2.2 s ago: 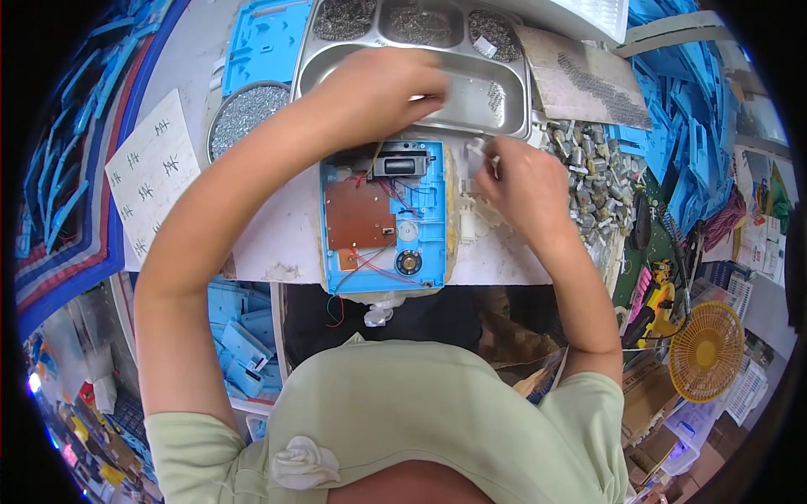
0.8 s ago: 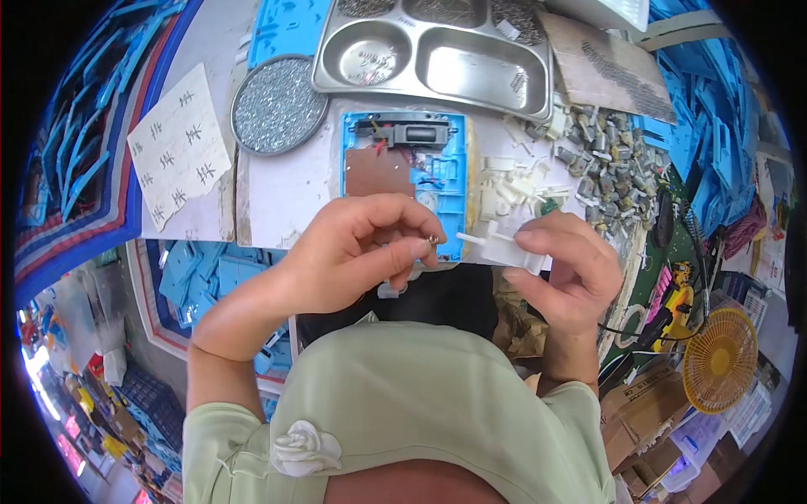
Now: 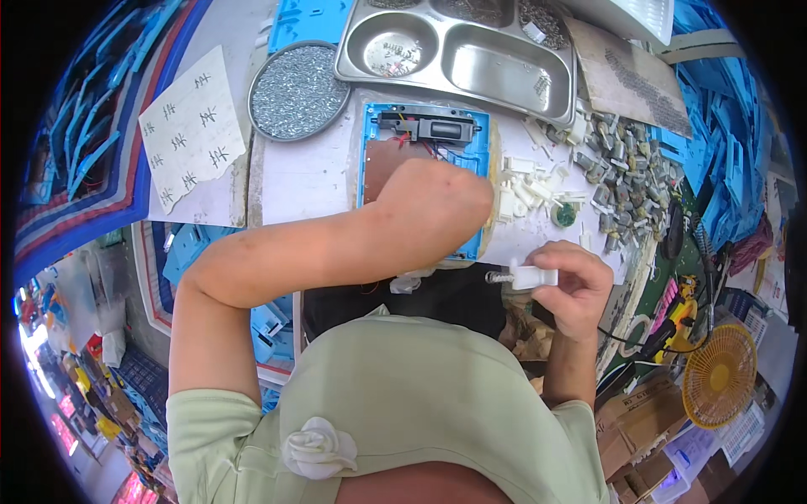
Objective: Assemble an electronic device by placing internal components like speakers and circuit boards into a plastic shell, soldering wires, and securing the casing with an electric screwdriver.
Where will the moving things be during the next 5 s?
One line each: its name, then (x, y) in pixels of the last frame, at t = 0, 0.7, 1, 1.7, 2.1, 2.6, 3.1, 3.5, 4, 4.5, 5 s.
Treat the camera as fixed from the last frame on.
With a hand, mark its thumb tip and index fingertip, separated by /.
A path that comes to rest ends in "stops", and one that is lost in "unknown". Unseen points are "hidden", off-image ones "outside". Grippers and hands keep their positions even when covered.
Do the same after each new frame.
white plastic push button: (530, 277) (461, 202) stops
small metal spring: (497, 277) (438, 196) hidden hidden hidden hidden hidden hidden hidden hidden hidden
small silver motor with plastic mount: hidden hidden hidden (582, 161) (555, 197) (635, 189) (631, 217) (609, 226) (575, 216) (495, 248) (476, 248)
left hand: (448, 209)/(460, 201) (423, 192)/(415, 189) (423, 192)/(421, 190) (435, 210)/(441, 186) (534, 198)/(532, 186) (598, 58)/(595, 52) (599, 51)/(597, 45) (609, 41)/(602, 30) (462, 237)/(474, 230) (457, 261)/(467, 238) (456, 258)/(455, 231)
right hand: (525, 293)/(536, 256) (483, 217)/(481, 195) (473, 216)/(478, 192) (584, 174)/(591, 160) (547, 214)/(551, 184) (613, 200)/(640, 171) (610, 224)/(636, 195) (594, 238)/(613, 208) (579, 234)/(573, 197) (493, 270)/(480, 212) (482, 264)/(476, 224)

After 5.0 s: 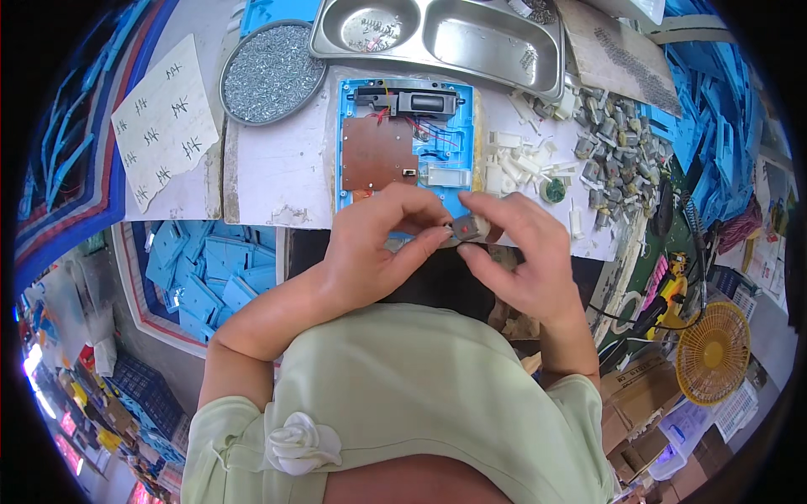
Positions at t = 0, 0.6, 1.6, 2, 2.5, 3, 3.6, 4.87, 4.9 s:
small silver motor with plastic mount: (464, 228) (452, 240) (495, 197) (483, 186) (477, 200) (472, 195) (465, 144) hidden hidden
thin coloured wires: (424, 131) (424, 131) (424, 131) (424, 131) hidden hidden hidden (379, 137) (378, 139)
left hand: (443, 239)/(441, 211) (433, 243)/(433, 232) (384, 199)/(408, 182) (421, 220)/(427, 198) (446, 206)/(456, 195) (438, 205)/(445, 190) (393, 174)/(408, 157) (382, 183)/(388, 158) (378, 179)/(381, 152)
right hand: (471, 244)/(463, 202) (464, 249)/(458, 236) (494, 204)/(505, 195) (487, 196)/(494, 183) (479, 206)/(488, 197) (480, 205)/(487, 191) (467, 160)/(480, 132) (395, 144)/(390, 132) (400, 146)/(394, 134)

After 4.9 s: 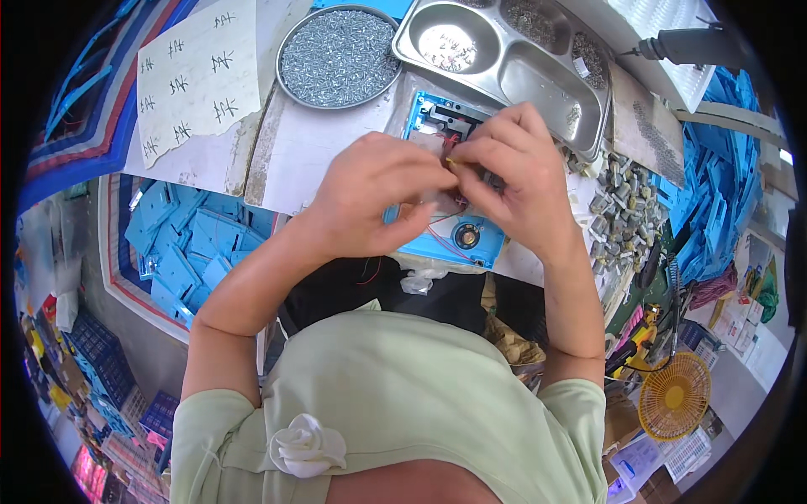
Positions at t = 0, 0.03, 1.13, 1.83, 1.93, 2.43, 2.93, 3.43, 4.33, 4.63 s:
black soldering iron: (683, 294) (683, 294) (683, 294) (683, 294) (683, 294) (683, 294) (683, 294) (683, 294) (683, 294) (684, 319)
thin coloured wires: (450, 160) (448, 162) (500, 159) (466, 159) (462, 151) (448, 143) (465, 145) (507, 166) (499, 186) hidden
left hand: (433, 202)/(451, 182) (429, 197)/(446, 174) (454, 189)/(480, 178) (435, 156)/(443, 147) (432, 148)/(433, 142) (435, 156)/(428, 150) (413, 149)/(411, 142) (490, 174)/(508, 152) (475, 184)/(492, 179) (490, 181)/(500, 178)
right hand: (457, 169)/(458, 158) (460, 172)/(462, 161) (505, 172)/(512, 163) (477, 184)/(483, 169) (472, 181)/(478, 165) (461, 160)/(465, 147) (501, 172)/(507, 164) (508, 173)/(519, 164) (651, 340)/(652, 334) (671, 327)/(666, 323)

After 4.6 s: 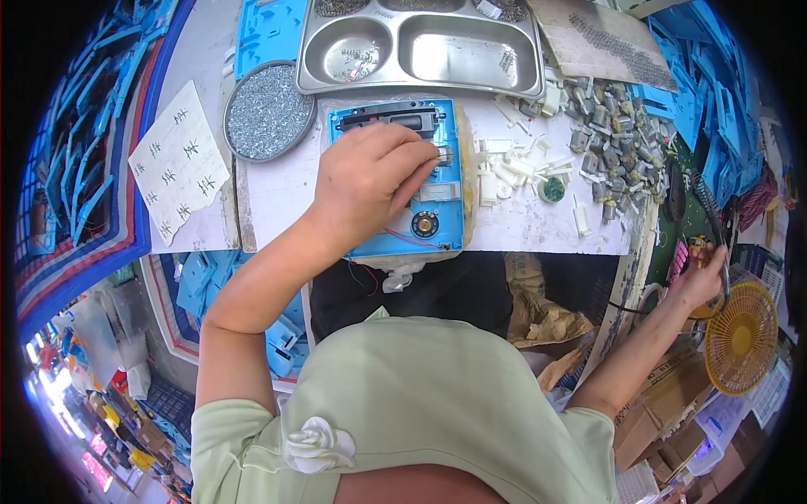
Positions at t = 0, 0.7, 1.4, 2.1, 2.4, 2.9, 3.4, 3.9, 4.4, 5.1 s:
black soldering iron: (719, 242) (546, 242) (525, 230) (527, 231) (535, 228) (536, 222) (529, 220) (524, 216) (522, 215) (538, 210)
left hand: (427, 163)/(430, 157) (418, 171)/(425, 161) (419, 172)/(424, 161) (420, 172)/(425, 162) (405, 167)/(423, 152) (404, 158)/(416, 145) (417, 165)/(429, 151) stops
right hand: (721, 257)/(715, 253) (529, 243)/(544, 221) (508, 226)/(517, 205) (511, 230)/(524, 208) (518, 229)/(533, 207) (519, 222)/(534, 200) (510, 217)/(523, 195) (506, 214)/(518, 190) (502, 212)/(512, 188) (519, 211)/(531, 186)

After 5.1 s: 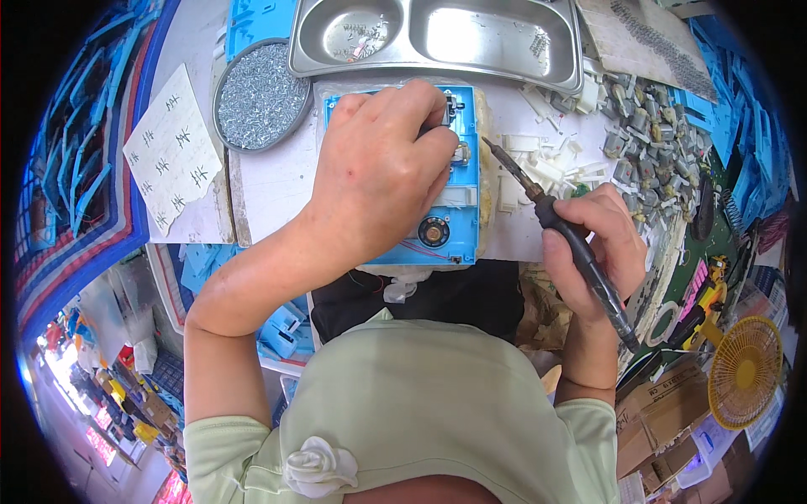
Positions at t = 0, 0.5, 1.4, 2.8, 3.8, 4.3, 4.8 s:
black soldering iron: (567, 233) (569, 238) (588, 197) (460, 100) (509, 217) (500, 220) (507, 225)
thin coloured wires: hidden hidden (418, 151) (410, 136) (415, 134) stops
left hand: (429, 159)/(443, 144) (432, 160)/(445, 143) (397, 165)/(406, 145) (402, 147)/(401, 137) (394, 138)/(380, 135) stops
right hand: (544, 227)/(562, 203) (546, 233)/(567, 209) (551, 202)/(581, 163) (432, 134)/(431, 62) (486, 224)/(491, 190) (480, 218)/(470, 198) (488, 225)/(478, 205)

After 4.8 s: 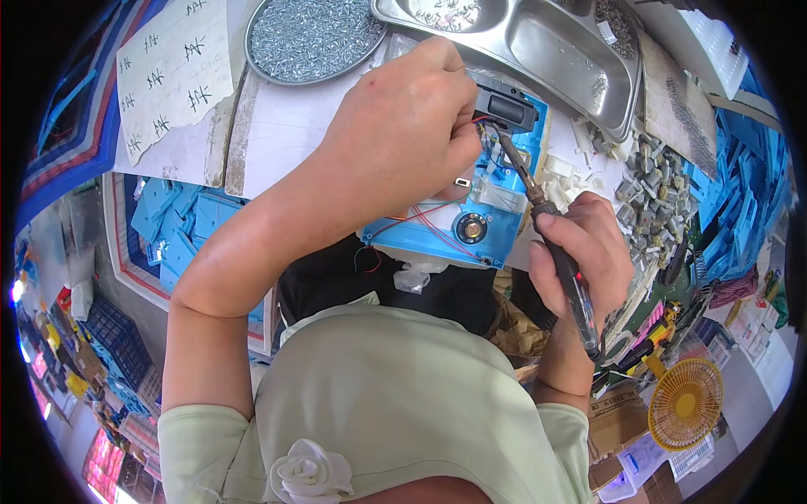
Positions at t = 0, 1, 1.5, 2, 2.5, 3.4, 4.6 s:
black soldering iron: (556, 242) (554, 227) (557, 230) (563, 239) (611, 260) (603, 287) (576, 296)
thin coloured wires: (485, 127) (484, 126) (485, 127) (485, 126) (479, 125) (466, 123) (463, 127)
left hand: (459, 122)/(445, 117) (464, 120)/(444, 115) (461, 121)/(444, 115) (460, 125)/(443, 118) (480, 183)/(482, 168) (463, 206)/(473, 197) (458, 207)/(467, 201)
right hand: (529, 235)/(543, 218) (529, 221)/(540, 198) (532, 225)/(545, 202) (538, 234)/(553, 210) (588, 255)/(615, 232) (581, 291)/(600, 261) (555, 293)/(566, 275)

